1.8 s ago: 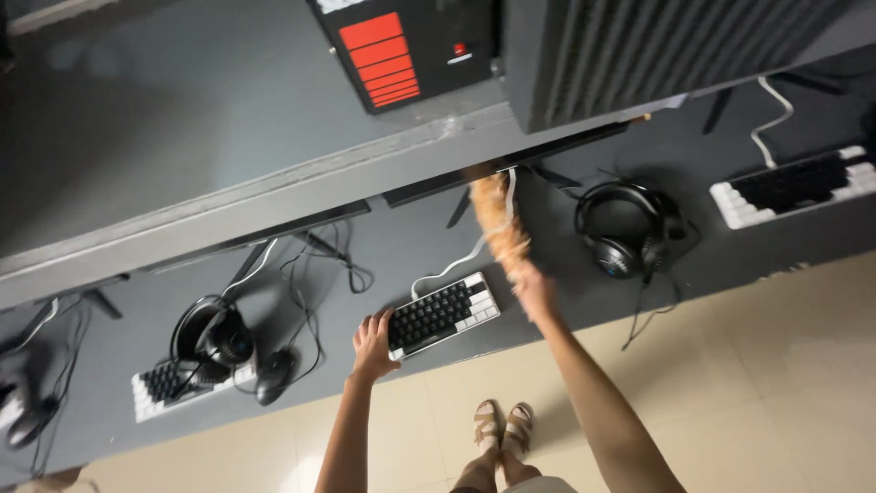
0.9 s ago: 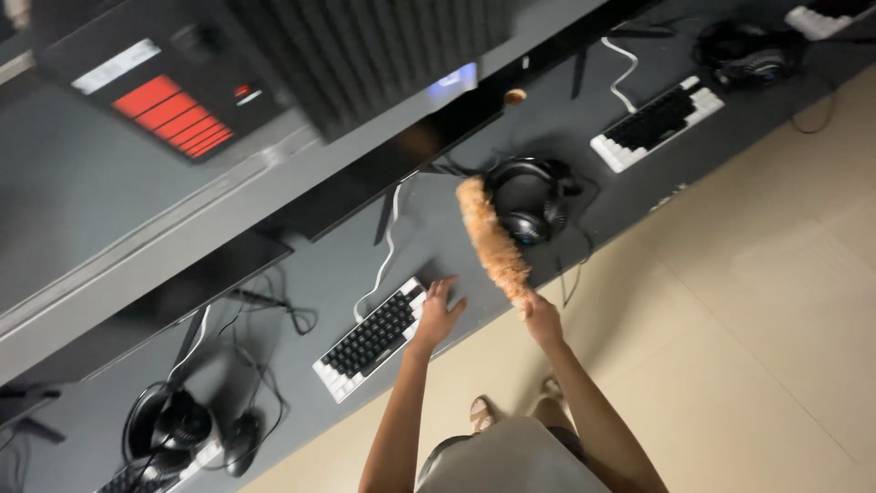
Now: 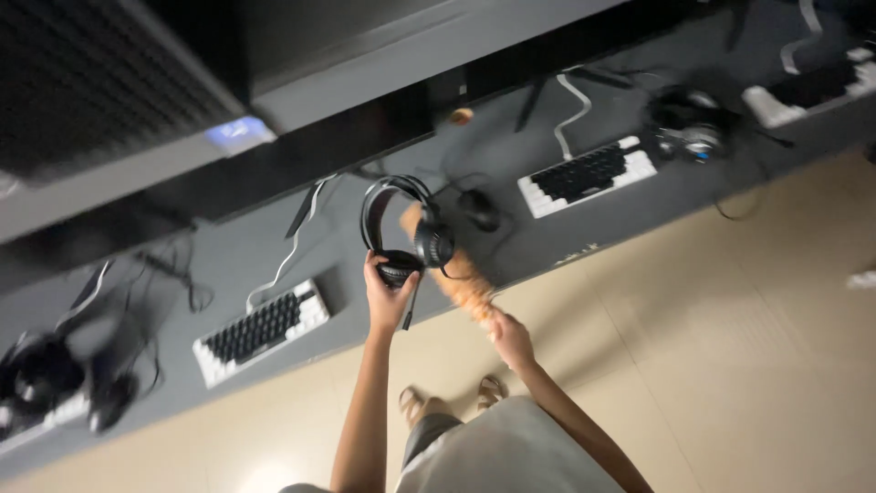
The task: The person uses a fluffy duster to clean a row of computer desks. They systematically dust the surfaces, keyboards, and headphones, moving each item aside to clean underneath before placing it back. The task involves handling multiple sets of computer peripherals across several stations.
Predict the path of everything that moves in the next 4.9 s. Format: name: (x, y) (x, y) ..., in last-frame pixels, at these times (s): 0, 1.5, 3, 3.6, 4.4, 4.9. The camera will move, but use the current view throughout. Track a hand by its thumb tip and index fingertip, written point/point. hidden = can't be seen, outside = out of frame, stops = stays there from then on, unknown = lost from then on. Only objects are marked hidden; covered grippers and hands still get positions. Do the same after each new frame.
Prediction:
orange fluffy duster: (453, 271) (395, 287) (523, 231) (478, 211) (463, 270) (489, 269)
black headphones with microphone: (405, 233) (267, 306) stops
black wired mouse: (479, 210) (479, 210) (492, 208) (450, 233) (352, 316) (354, 305)
left hand: (417, 275)/(386, 258) (430, 305)/(433, 294) (495, 233)/(485, 214) (458, 232)/(458, 225) (355, 310)/(344, 317) (373, 307)/(336, 309)
right hand: (491, 323)/(484, 306) (460, 327)/(455, 315) (613, 247)/(602, 235) (558, 254)/(547, 238) (503, 326)/(501, 310) (519, 333)/(518, 318)

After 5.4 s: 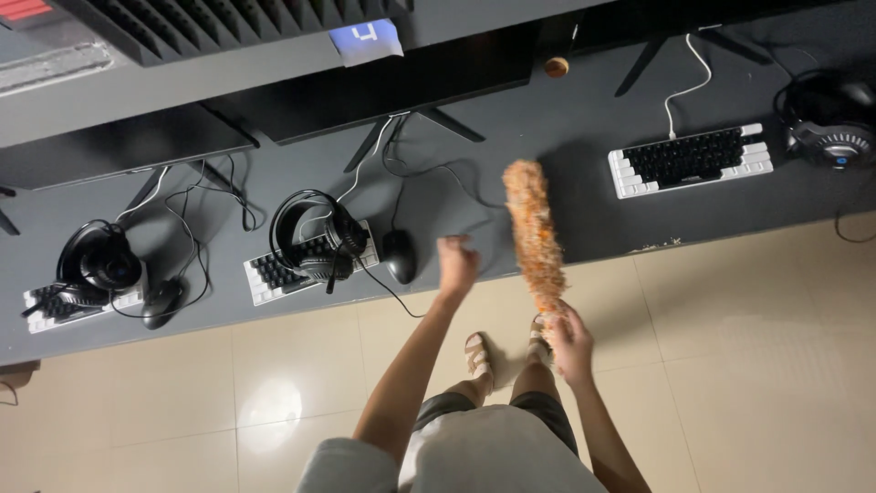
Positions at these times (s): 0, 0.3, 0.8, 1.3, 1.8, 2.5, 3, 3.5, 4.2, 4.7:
orange fluffy duster: (537, 240) (442, 240) (392, 186) (470, 164) (445, 153) (459, 134) (504, 145) (590, 156) (616, 228) (644, 220)
left hand: (470, 254)/(466, 239) (393, 256)/(384, 255) (381, 246)/(390, 245) (427, 240)/(418, 232) (458, 221)/(452, 206) (479, 213)/(480, 200) (517, 217)/(517, 206) (519, 235)/(522, 225) (549, 253)/(552, 249) (603, 231)/(605, 224)
right hand: (555, 316)/(556, 299) (492, 293)/(489, 278) (442, 231)/(436, 212) (483, 221)/(483, 207) (481, 192)/(474, 184) (484, 168)/(481, 158) (552, 181)/(548, 169) (584, 226)/(581, 207) (651, 311)/(650, 289) (699, 290)/(694, 266)

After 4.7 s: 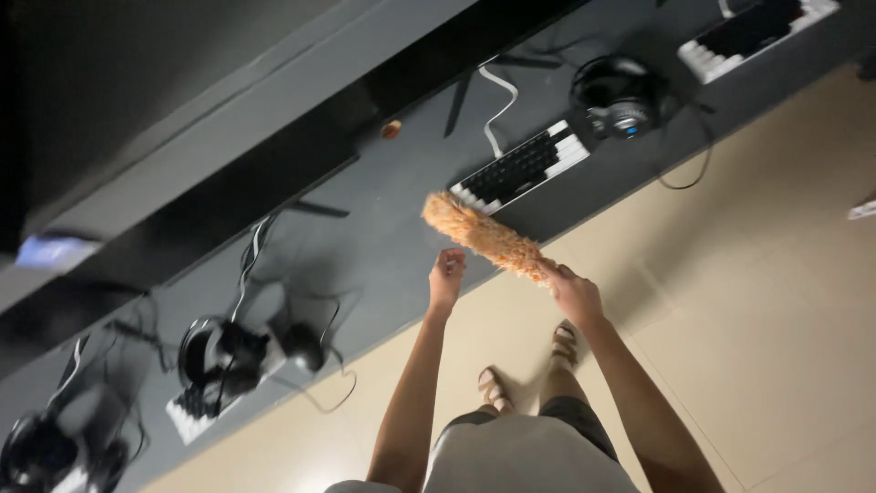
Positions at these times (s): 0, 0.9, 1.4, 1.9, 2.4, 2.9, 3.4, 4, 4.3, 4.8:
orange fluffy duster: (487, 238) (594, 147) (602, 144) (595, 135) (517, 216) (509, 141) (406, 172) (478, 112) (499, 102) (495, 118)
black and white keyboard: (520, 168) (519, 166) (532, 173) (513, 162) (442, 140) (468, 171) (465, 175) (461, 183) (472, 191) (473, 205)
left hand: (459, 259)/(460, 253) (493, 214)/(462, 167) (538, 202)/(508, 187) (486, 195)/(517, 189) (471, 205)/(444, 179) (482, 234)/(453, 204) (475, 232)/(449, 207) (465, 236)/(441, 211) (465, 247)/(446, 217) (453, 260)/(445, 220)
right hand: (556, 282)/(543, 263) (635, 209)/(632, 190) (651, 221)/(648, 200) (620, 191)/(619, 179) (585, 253)/(577, 244) (533, 203)/(525, 198) (474, 208)/(471, 199) (503, 149)/(498, 143) (523, 138)/(516, 132) (544, 148)/(538, 139)

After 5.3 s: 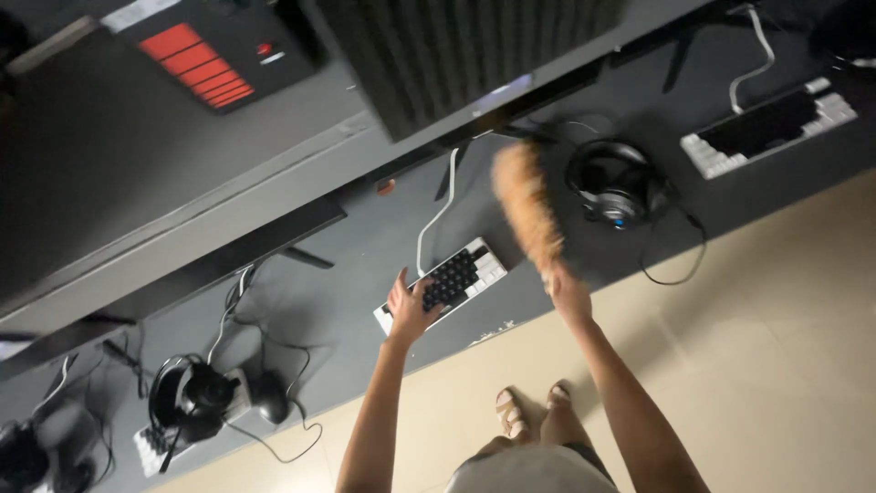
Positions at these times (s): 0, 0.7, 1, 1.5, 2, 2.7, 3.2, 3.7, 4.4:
orange fluffy duster: (530, 212) (591, 272) (596, 271) (587, 244) (573, 207) (565, 241) (640, 201) (645, 209) (553, 220)
black headphones with microphone: (613, 183) (607, 178) (591, 190) (510, 231) (421, 280) stops
black wired mouse: hidden hidden hidden (594, 183) (594, 183) (594, 183) (586, 183) (574, 189) (497, 248)
left hand: (440, 309)/(431, 278) (650, 220)/(625, 175) (631, 233)/(609, 207) (551, 273)/(520, 267) (465, 295)/(435, 295) (610, 205)/(598, 192) (591, 203)/(567, 183) (595, 212)/(561, 197) (513, 260)/(490, 264)
right hand: (557, 268)/(555, 258) (657, 317)/(650, 303) (667, 312)/(658, 295) (652, 292)/(639, 279) (633, 264)/(627, 250) (643, 285)/(632, 271) (683, 263)/(684, 254) (705, 275)/(699, 259) (613, 275)/(604, 262)

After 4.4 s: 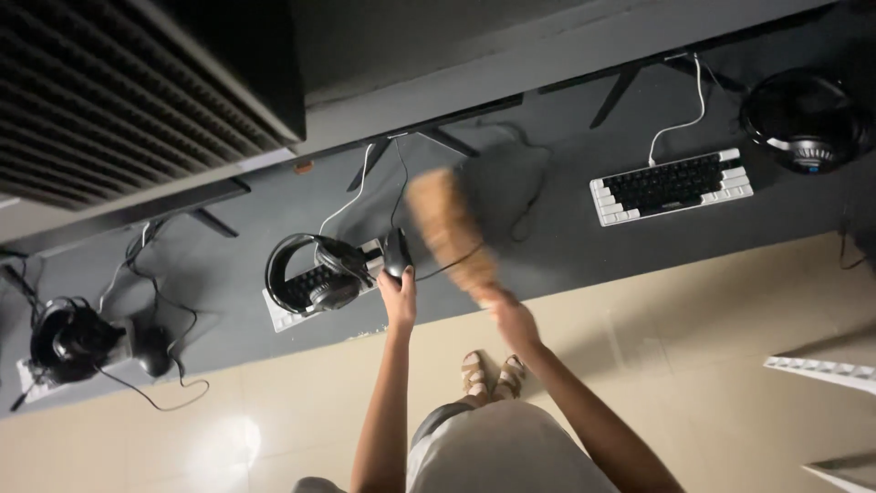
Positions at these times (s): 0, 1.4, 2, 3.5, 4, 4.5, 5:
orange fluffy duster: (454, 237) (492, 220) (540, 233) (535, 148) (555, 175) (534, 233) (635, 233)
black wired mouse: (396, 253) (417, 264) stops
left hand: (409, 268)/(389, 266) (443, 284)/(401, 268) (489, 238)/(487, 234) (476, 254)/(473, 237) (496, 257)/(495, 240) (511, 269)/(516, 256) (570, 254)/(573, 244)
right hand: (496, 303)/(492, 288) (527, 281)/(525, 267) (564, 307)/(561, 293) (502, 160)/(502, 153) (561, 231)/(554, 230) (568, 311)/(565, 297) (679, 309)/(679, 291)

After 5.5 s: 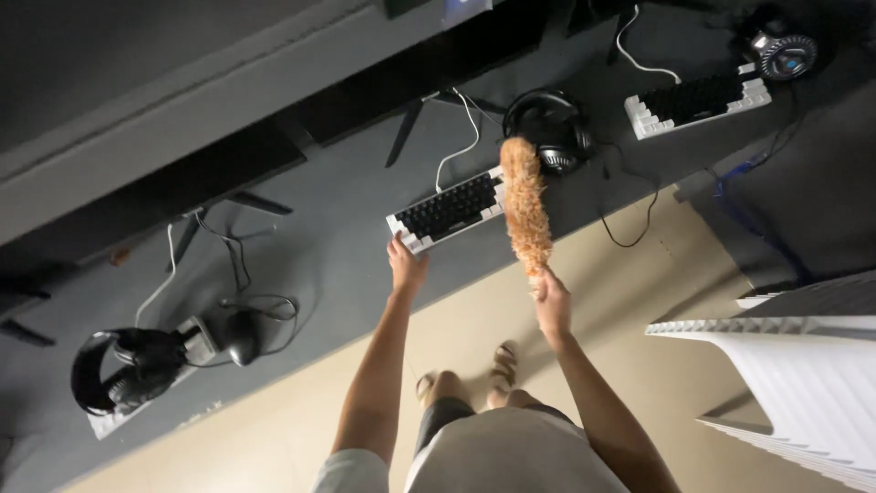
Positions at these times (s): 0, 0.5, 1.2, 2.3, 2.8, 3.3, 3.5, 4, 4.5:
orange fluffy duster: (527, 212) (492, 224) (563, 225) (411, 263) (363, 233) (417, 132) (356, 175) (433, 150) (499, 157)
black and white keyboard: (452, 210) (456, 209) (472, 217) (386, 195) (426, 194) (409, 210) (406, 215) (414, 227) (421, 230)
left hand: (428, 255)/(399, 233) (438, 250)/(413, 203) (463, 273)/(424, 242) (390, 250)/(389, 241) (415, 259)/(388, 232) (407, 271)/(369, 241) (399, 275)/(367, 240) (402, 283)/(368, 244) (397, 285)/(373, 232)
right hand: (533, 283)/(530, 272) (543, 288)/(540, 272) (582, 294)/(582, 279) (480, 303)/(472, 291) (433, 238)/(432, 238) (424, 202)/(424, 203) (419, 193)/(418, 184) (481, 196)/(476, 190) (518, 216)/(516, 201)

